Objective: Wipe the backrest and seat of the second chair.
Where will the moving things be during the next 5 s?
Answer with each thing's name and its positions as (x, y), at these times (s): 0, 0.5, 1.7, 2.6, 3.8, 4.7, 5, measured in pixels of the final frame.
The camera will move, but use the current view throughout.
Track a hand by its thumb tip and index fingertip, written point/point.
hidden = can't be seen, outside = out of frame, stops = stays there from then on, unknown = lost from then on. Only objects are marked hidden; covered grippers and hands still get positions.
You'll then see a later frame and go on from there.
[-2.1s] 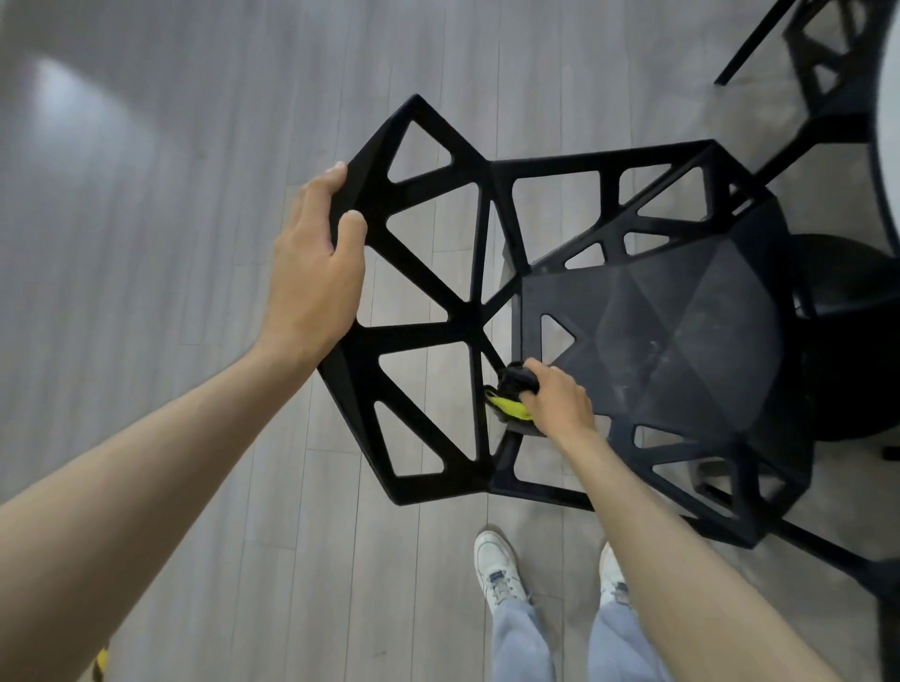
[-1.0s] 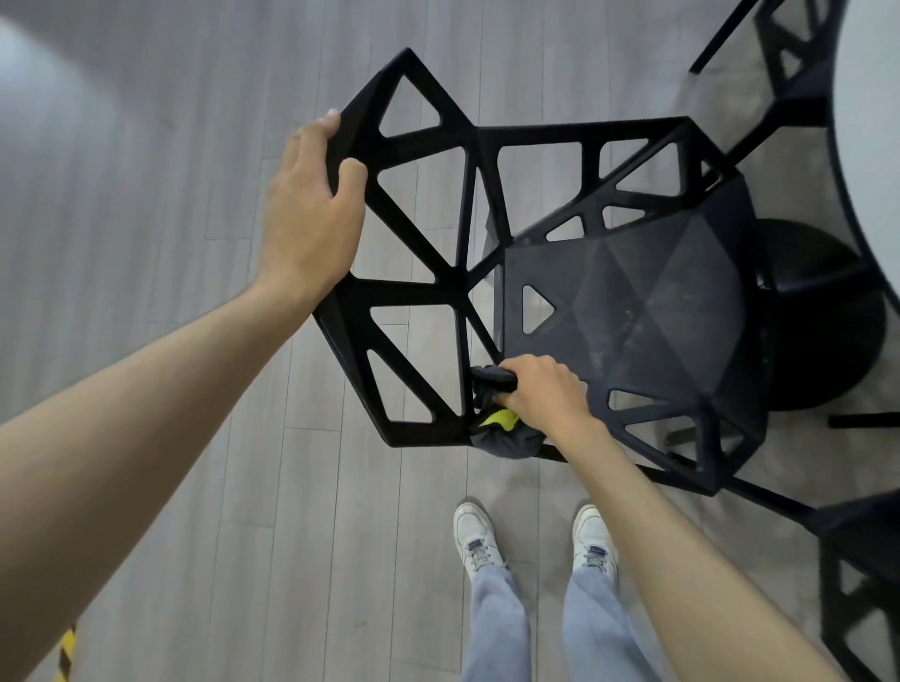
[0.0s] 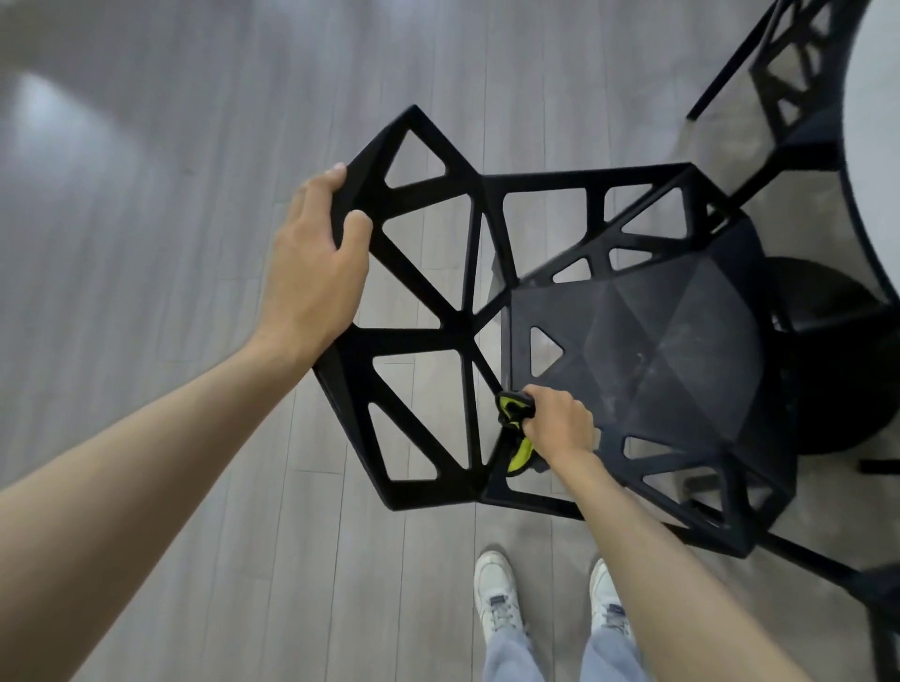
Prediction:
black geometric cut-out chair: (588, 330) (587, 327) (552, 304) stops
gray and yellow cleaning cloth: (519, 429) (517, 438) (488, 521) (467, 471) (555, 433) (492, 400) (549, 429)
left hand: (350, 211)/(344, 166) (349, 209)/(340, 167) (435, 346)/(449, 332) (400, 320)/(394, 321) (419, 335)/(396, 336) (416, 338)/(389, 347) (414, 338)/(384, 347)
right hand: (527, 412)/(520, 405) (528, 428)/(511, 413) (488, 532)/(505, 498) (468, 472)/(488, 443) (568, 428)/(568, 404) (511, 387)/(499, 387) (566, 413)/(556, 401)

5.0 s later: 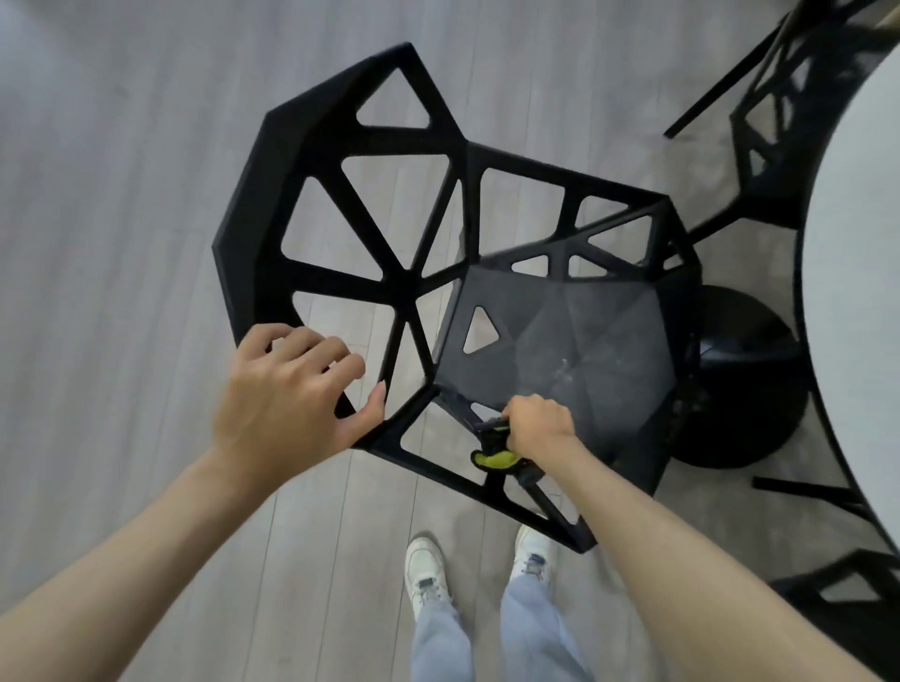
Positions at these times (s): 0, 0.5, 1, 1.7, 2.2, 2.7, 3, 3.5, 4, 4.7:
gray and yellow cleaning cloth: (496, 446) (510, 457) (494, 442) (496, 497) (479, 432) (458, 391) (450, 378) (545, 455) (547, 458) (574, 529)
left hand: (373, 370)/(340, 373) (374, 373)/(341, 377) (371, 369)/(335, 374) (297, 301)/(301, 293) (405, 411)/(397, 382) (386, 410)/(398, 383) (392, 399)/(405, 402) (405, 394)/(405, 381) (442, 427)/(435, 413) (483, 434)/(463, 421)
right hand: (515, 433)/(506, 418) (528, 456)/(518, 447) (495, 432)/(479, 415) (505, 498)/(492, 470) (487, 431)/(472, 408) (462, 386)/(445, 382) (450, 365)/(418, 362) (559, 446)/(529, 434) (563, 449)/(528, 438) (582, 525)/(566, 510)

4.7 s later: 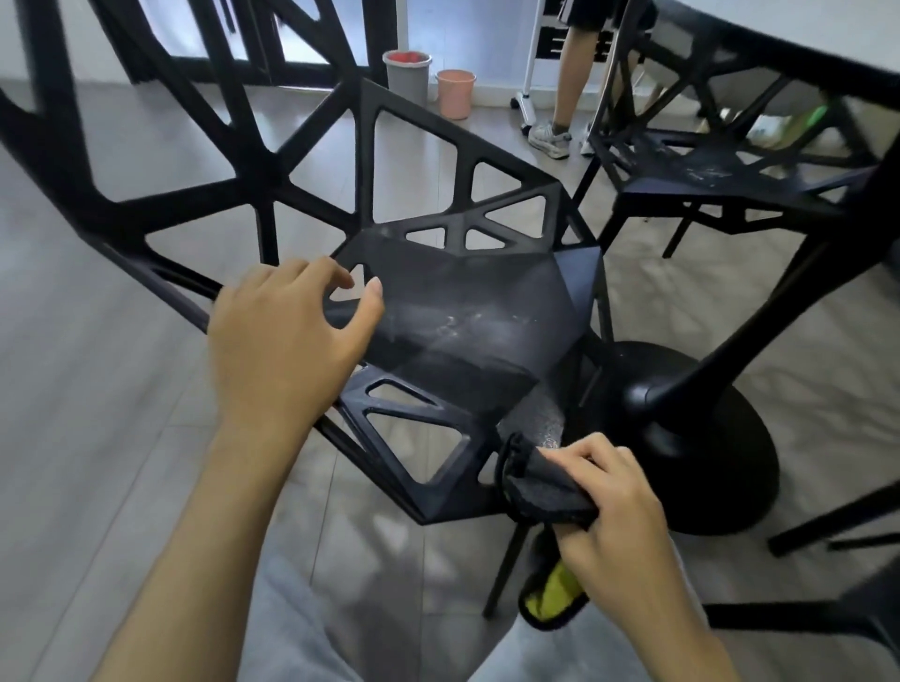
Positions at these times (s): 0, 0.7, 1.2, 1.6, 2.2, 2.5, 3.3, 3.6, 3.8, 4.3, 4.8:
gray and yellow cleaning cloth: (544, 509) (529, 496) (459, 542) (395, 426) (407, 401) (508, 475) (460, 453) (538, 333) (489, 380) (545, 332) (566, 264)
left hand: (368, 275)/(342, 291) (366, 276)/(347, 292) (359, 267)/(340, 290) (343, 253)/(334, 287) (340, 258)/(332, 290) (341, 263)/(333, 291) (306, 231)/(303, 248) (352, 252)/(351, 267) (352, 273)/(348, 292) (373, 278)/(360, 301) (402, 296)/(380, 310)
right hand: (558, 510)/(523, 463) (530, 476)/(525, 439) (434, 528)/(415, 482) (380, 411)/(353, 392) (411, 382)/(375, 370) (512, 466)/(477, 437) (467, 452)/(455, 410) (544, 340)/(542, 306) (494, 386)/(492, 345) (545, 338)/(554, 311) (575, 268)/(574, 253)

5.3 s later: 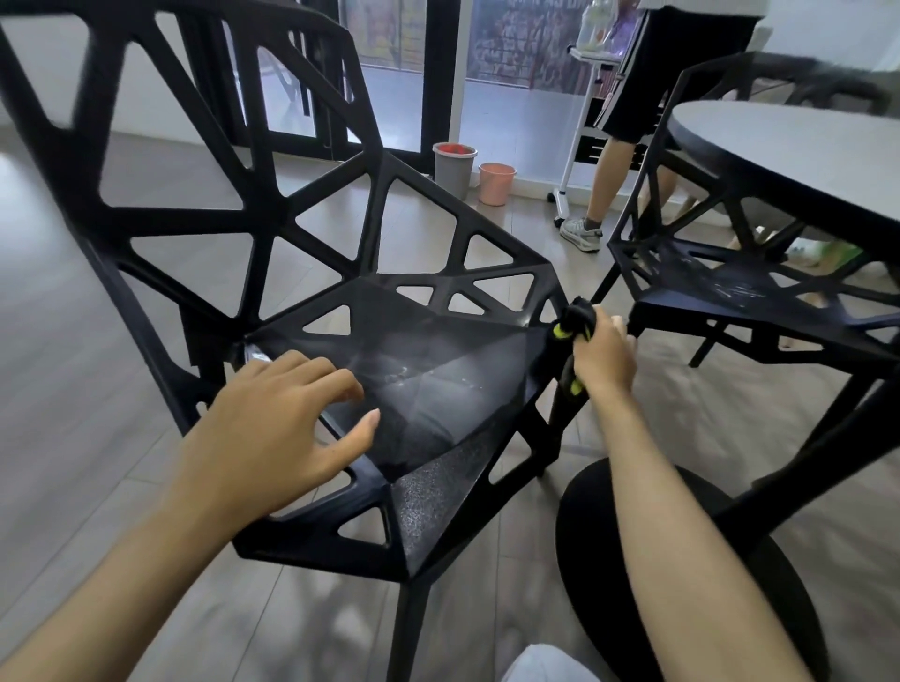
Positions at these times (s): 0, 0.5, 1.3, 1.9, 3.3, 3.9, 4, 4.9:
gray and yellow cleaning cloth: (574, 335) (527, 353) (516, 330) (482, 340) (426, 329) (405, 319) (345, 348) (404, 317)
left hand: (372, 413)/(353, 411) (368, 402)/(344, 408) (344, 373)/(328, 397) (325, 375)/(320, 394) (273, 293)/(271, 285) (267, 280)/(263, 278) (268, 275)/(259, 274) (258, 271)/(254, 275)
right hand: (588, 333)/(587, 318) (534, 343)/(534, 320) (525, 334)/(528, 307) (489, 345)/(491, 319) (431, 332)/(434, 305) (414, 319)/(417, 292) (353, 352)/(354, 317) (410, 319)/(409, 290)

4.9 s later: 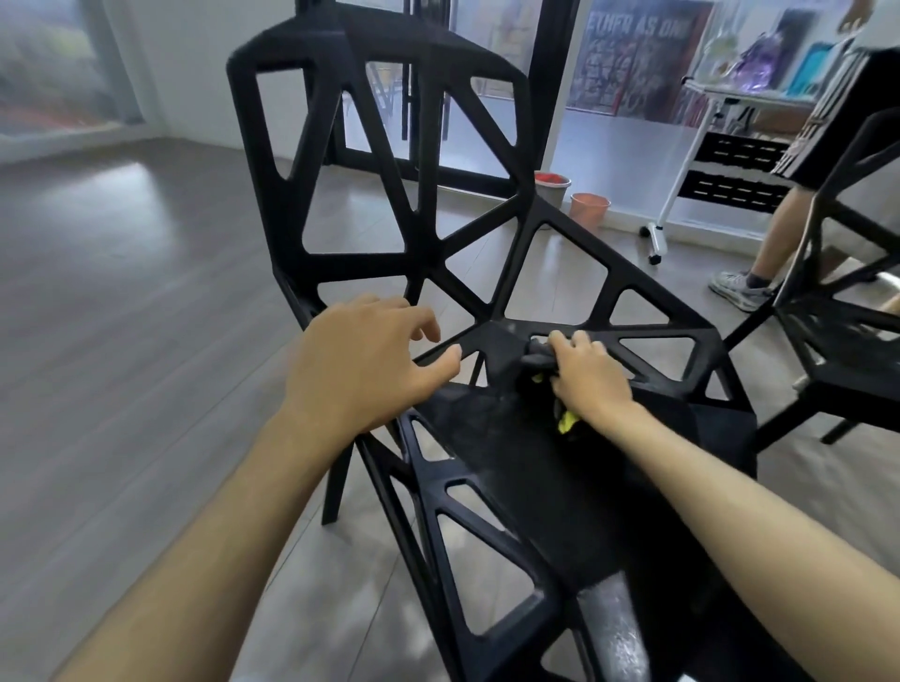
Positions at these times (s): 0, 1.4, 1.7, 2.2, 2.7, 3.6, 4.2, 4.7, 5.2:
black geometric cut-out chair: (506, 377) (506, 377) (506, 377) (506, 377) (506, 377) (521, 358) (455, 363) (443, 363) (443, 363)
gray and yellow cleaning cloth: (546, 373) (449, 358) (448, 359) (428, 407) (584, 383) (663, 368) (618, 463) (606, 507) (641, 488)
left hand: (463, 340)/(439, 335) (422, 296)/(429, 322) (427, 306)/(432, 327) (422, 306)/(429, 327) (416, 307)/(413, 319) (441, 408)/(404, 350) (321, 347)/(292, 271) (349, 345)/(359, 330) (492, 460)/(498, 446)
right hand: (553, 376)/(553, 345) (457, 361)/(456, 335) (466, 360)/(453, 332) (414, 390)/(406, 358) (602, 374)/(583, 356) (652, 370)/(680, 364) (624, 455)/(655, 445) (629, 513)/(607, 438) (672, 491)/(632, 443)

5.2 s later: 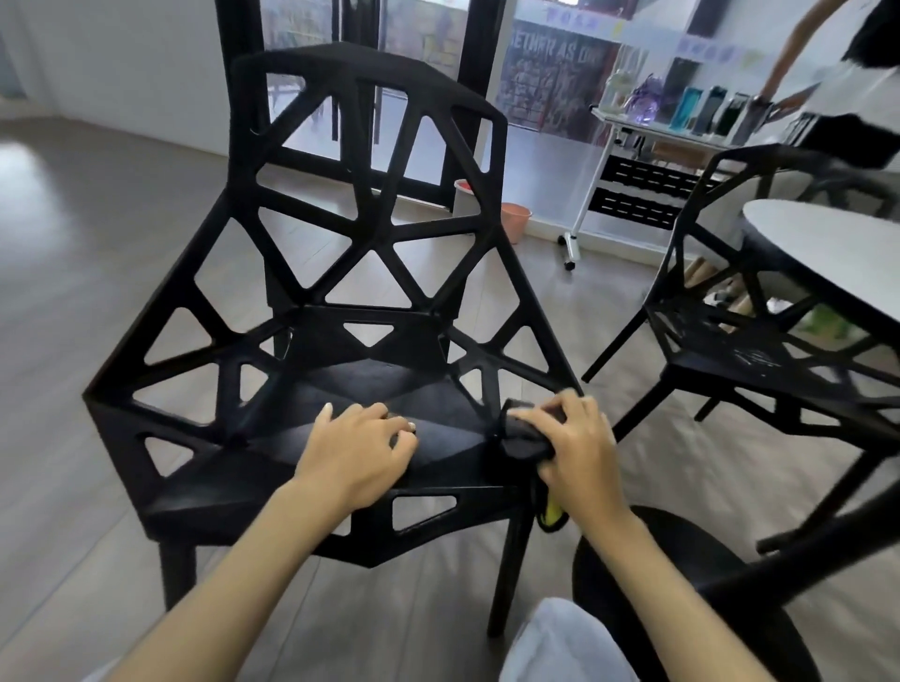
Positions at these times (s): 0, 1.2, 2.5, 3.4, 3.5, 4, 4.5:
gray and yellow cleaning cloth: (529, 450) (520, 453) (571, 409) (548, 393) (519, 380) (480, 381) (483, 354)
left hand: (401, 430)/(412, 424) (414, 415)/(413, 433) (407, 422)/(412, 434) (411, 428)/(415, 431) (411, 430)/(417, 430) (411, 427)/(416, 425) (401, 428)/(417, 428)
right hand: (552, 451)/(522, 414) (526, 456)/(499, 422) (585, 394)/(555, 376) (565, 390)/(544, 370) (535, 375)/(520, 362) (497, 376)/(482, 367) (498, 347)/(489, 337)

